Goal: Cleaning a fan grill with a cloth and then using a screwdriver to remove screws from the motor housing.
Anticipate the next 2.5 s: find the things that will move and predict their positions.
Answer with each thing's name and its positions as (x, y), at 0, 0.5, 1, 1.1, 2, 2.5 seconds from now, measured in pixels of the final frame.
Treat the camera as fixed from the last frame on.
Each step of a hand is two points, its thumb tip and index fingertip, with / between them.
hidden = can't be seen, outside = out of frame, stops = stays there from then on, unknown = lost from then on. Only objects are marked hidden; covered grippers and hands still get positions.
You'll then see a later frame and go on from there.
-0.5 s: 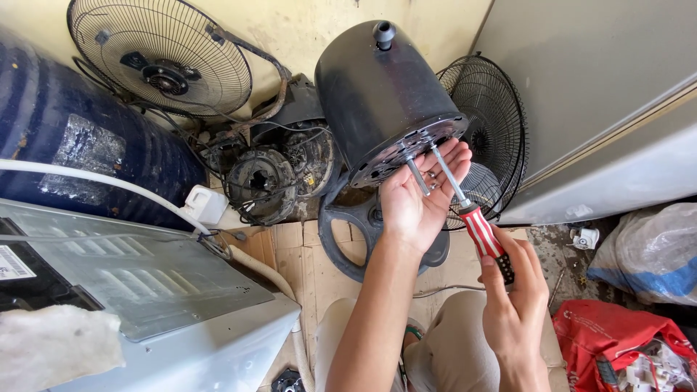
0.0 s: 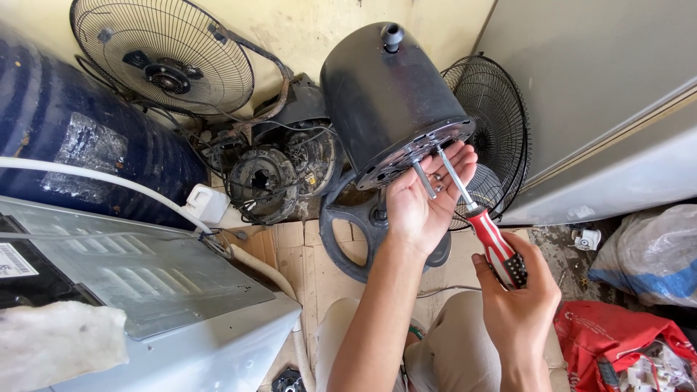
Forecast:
red and white flag-pattern screwdriver: (482, 223) (499, 236) (513, 238) stops
small metal screws: (438, 183) (438, 184) (440, 187) (440, 187) (430, 197) (425, 202)
left hand: (425, 166)/(455, 144) (425, 161)/(456, 145) (424, 161)/(449, 151) (423, 162)/(447, 153) (437, 184)/(439, 162) (420, 178)/(440, 168)
right hand: (478, 265)/(502, 235) (505, 275)/(522, 243) (522, 282)/(540, 244) stops

